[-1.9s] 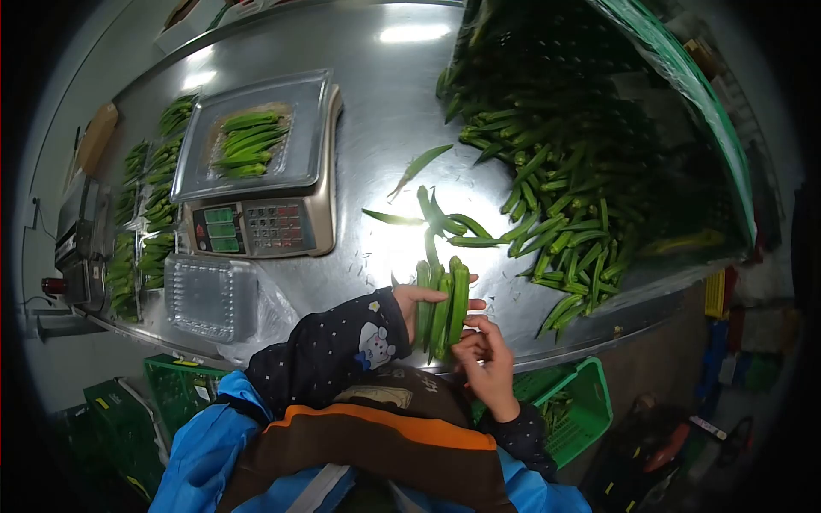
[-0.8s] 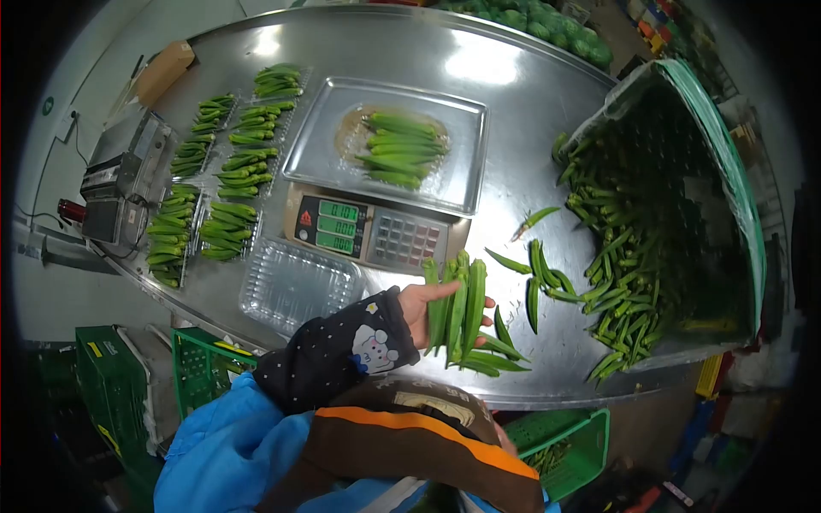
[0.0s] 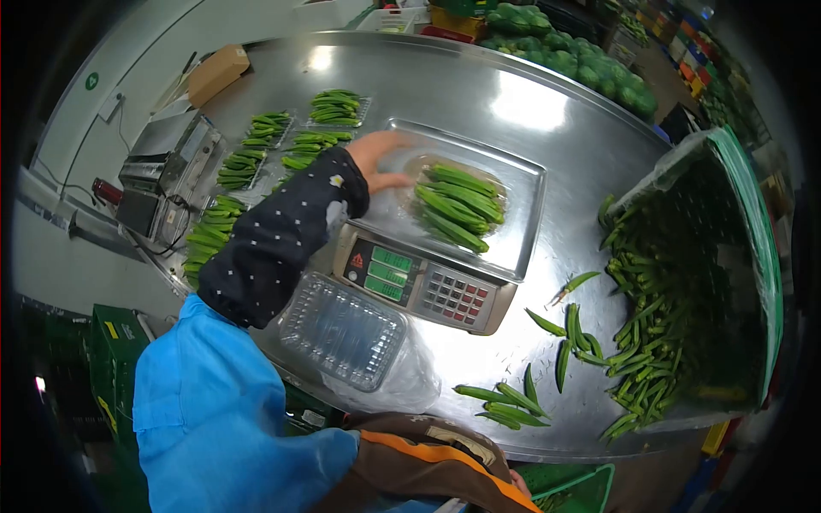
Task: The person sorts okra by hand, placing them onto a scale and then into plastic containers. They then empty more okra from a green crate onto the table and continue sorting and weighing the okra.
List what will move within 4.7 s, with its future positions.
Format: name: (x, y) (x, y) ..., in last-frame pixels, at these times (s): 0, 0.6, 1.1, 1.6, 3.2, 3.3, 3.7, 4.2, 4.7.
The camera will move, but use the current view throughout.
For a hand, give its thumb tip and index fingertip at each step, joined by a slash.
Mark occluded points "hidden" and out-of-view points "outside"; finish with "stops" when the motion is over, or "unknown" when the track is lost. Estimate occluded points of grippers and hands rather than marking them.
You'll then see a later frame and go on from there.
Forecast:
clear plastic tray of okra: (458, 204) (459, 204) (457, 206) (457, 206) (457, 206) (457, 206) (459, 203) (452, 211) (279, 181)
handful of okra pods: (458, 208) (458, 208) (458, 208) (458, 208) (458, 208) (458, 208) (458, 208) (440, 215) (263, 183)
left hand: (403, 190)/(411, 144) (415, 197)/(428, 185) (499, 432)/(502, 421) (418, 227)/(403, 221) (455, 317)/(456, 311) (397, 224)/(398, 205) (394, 212)/(395, 200) (391, 202)/(394, 191) (242, 224)/(242, 224)
right hand: (504, 477)/(506, 466) (510, 429)/(511, 421) (540, 414)/(532, 397) (563, 505)/(552, 497) outside outside/(550, 510) (568, 429)/(572, 420) (504, 238)/(504, 232) (316, 203)/(326, 182)

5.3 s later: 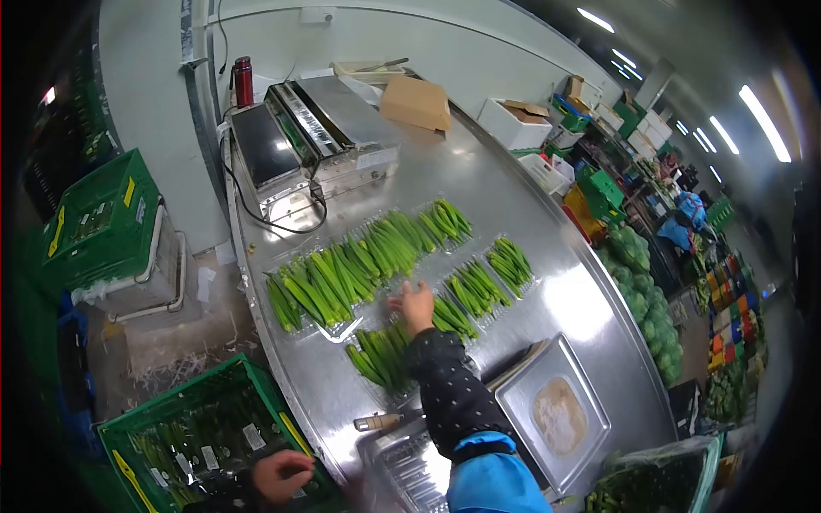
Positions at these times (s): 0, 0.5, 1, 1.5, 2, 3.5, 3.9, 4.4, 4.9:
clear plastic tray of okra: (389, 248) (403, 237) stops
clear plastic tray: hidden (433, 473) (463, 509) (564, 428) stops
green crate with plastic liner: (661, 480) (661, 480) (661, 480) (661, 480) outside outside outside outside outside
left hand: (309, 476)/(309, 463) (388, 488)/(388, 487) outside (551, 450)/(557, 450) outside outside unknown
right hand: (402, 284)/(416, 279) outside outside outside unknown

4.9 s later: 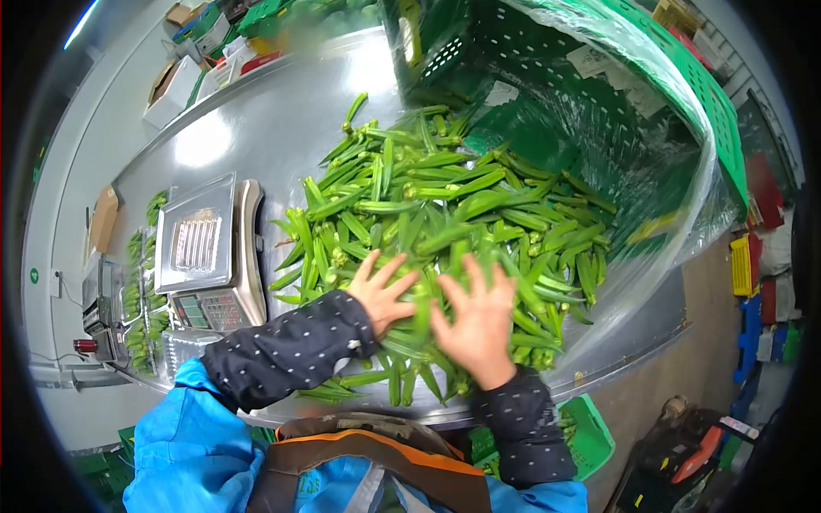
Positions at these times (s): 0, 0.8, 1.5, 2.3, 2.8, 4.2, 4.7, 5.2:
large pile of loose okra: (443, 244) (413, 254) stops
handful of okra pods: hidden hidden (303, 369) (292, 370) (315, 387) (232, 362) (238, 373) (245, 371)
single okra pod: hidden hidden hidden hidden (425, 367) (463, 471) hidden hidden
single okra pod: hidden hidden hidden hidden hidden hidden (388, 359) (425, 448)
left hand: (394, 319)/(416, 303) (276, 384)/(283, 374) (319, 378)/(320, 374) (303, 372)/(312, 360) (313, 396)/(341, 376) (224, 363)/(246, 337) (232, 377)/(251, 352) (236, 371)/(260, 349)
right hand: (438, 308)/(446, 277) (434, 332)/(447, 343) (386, 366)/(400, 364) (373, 368)/(395, 357) (432, 386)/(448, 373) (472, 460)/(485, 459) (373, 351)/(394, 351) (446, 452)/(452, 447)

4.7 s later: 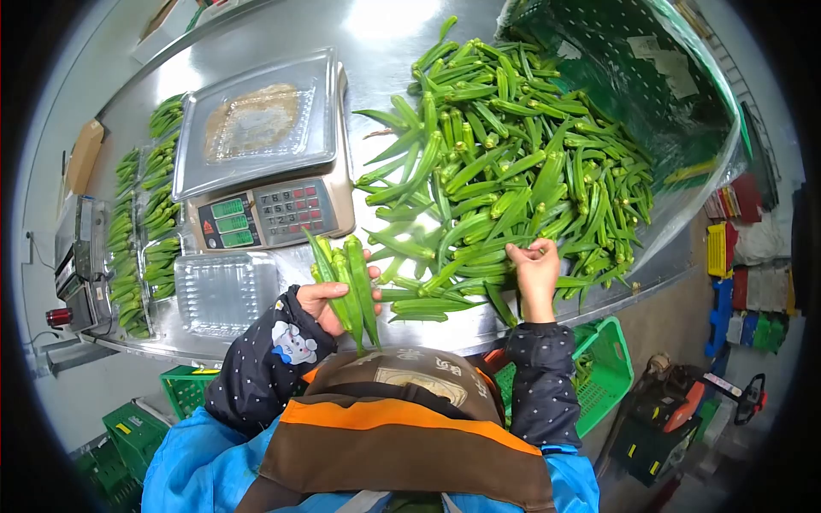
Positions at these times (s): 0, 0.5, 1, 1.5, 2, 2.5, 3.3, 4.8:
handful of okra pods: (346, 286) (354, 285) (354, 290) (271, 304) (166, 382) (133, 320) (259, 117) (251, 121)
single okra pod: (523, 254) (585, 333) hidden hidden hidden hidden hidden hidden
clear plastic tray: (226, 294) (226, 294) (226, 294) (226, 294) (227, 291) (192, 158) (340, 231) hidden
left hand: (343, 290)/(364, 253) (345, 282)/(370, 251) (322, 268)/(369, 253) (248, 315)/(266, 272) (152, 391)/(149, 358) (120, 335)/(120, 290) (244, 160)/(235, 82) (381, 223)/(390, 199)
right hand: (509, 246)/(527, 245) (615, 324)/(614, 320) (412, 264)/(409, 244) (263, 318)/(261, 303) (263, 335)/(257, 330) (221, 154)/(204, 151) (370, 300)/(361, 295) (438, 139)/(420, 133)

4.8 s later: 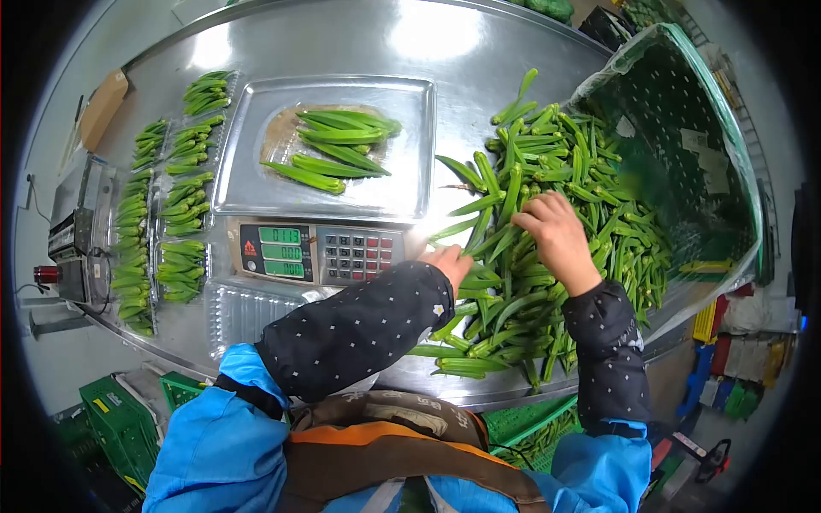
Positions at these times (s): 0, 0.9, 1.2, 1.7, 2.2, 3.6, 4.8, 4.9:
clear plastic tray: (336, 149) (324, 149) (326, 148) (334, 147) (328, 150) (328, 150) (177, 183) (176, 185)
handful of okra pods: (333, 147) (320, 146) (328, 147) (337, 145) (332, 148) (331, 148) (177, 183) (176, 185)
left hand: (450, 287)/(463, 265) (279, 179)/(281, 139) (244, 136)/(244, 132) (287, 151)/(288, 153) (274, 161)/(279, 154) (275, 170)/(285, 149) (164, 209)/(156, 208) (166, 209)/(160, 212)
right hand: (535, 230)/(519, 219) (351, 146)/(350, 132) (426, 164)/(426, 158) (393, 174)/(412, 162) (465, 254)/(472, 246) (391, 169)/(402, 151) (218, 331)/(208, 309) (259, 382)/(237, 356)

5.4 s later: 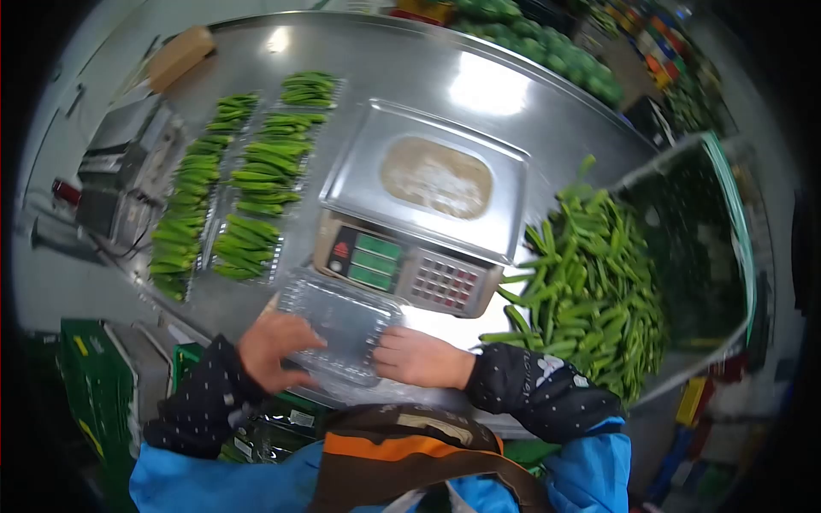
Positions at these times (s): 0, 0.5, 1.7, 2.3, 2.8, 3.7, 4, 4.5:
clear plastic tray: (337, 327) (439, 181) (445, 189) stops
handful of okra pods: hidden hidden (457, 332) (519, 339) (496, 377) (512, 394) (519, 391) (514, 353)
couple of okra pods: hidden hidden hidden hidden hidden (558, 388) (556, 371) (600, 438)
left hand: (312, 363)/(320, 341) (426, 216)/(448, 212) (458, 360)/(460, 342) (504, 355)/(504, 337) (472, 377)/(482, 369) (489, 390)/(499, 383) (501, 390)/(510, 379) (513, 367)/(523, 355)
right hand: (396, 370)/(390, 363) (595, 328)/(603, 318) (506, 322)/(522, 309) (591, 460)/(607, 447) (533, 390)/(534, 376) (552, 384)/(564, 381) (550, 381)/(566, 365) (593, 437)/(602, 429)

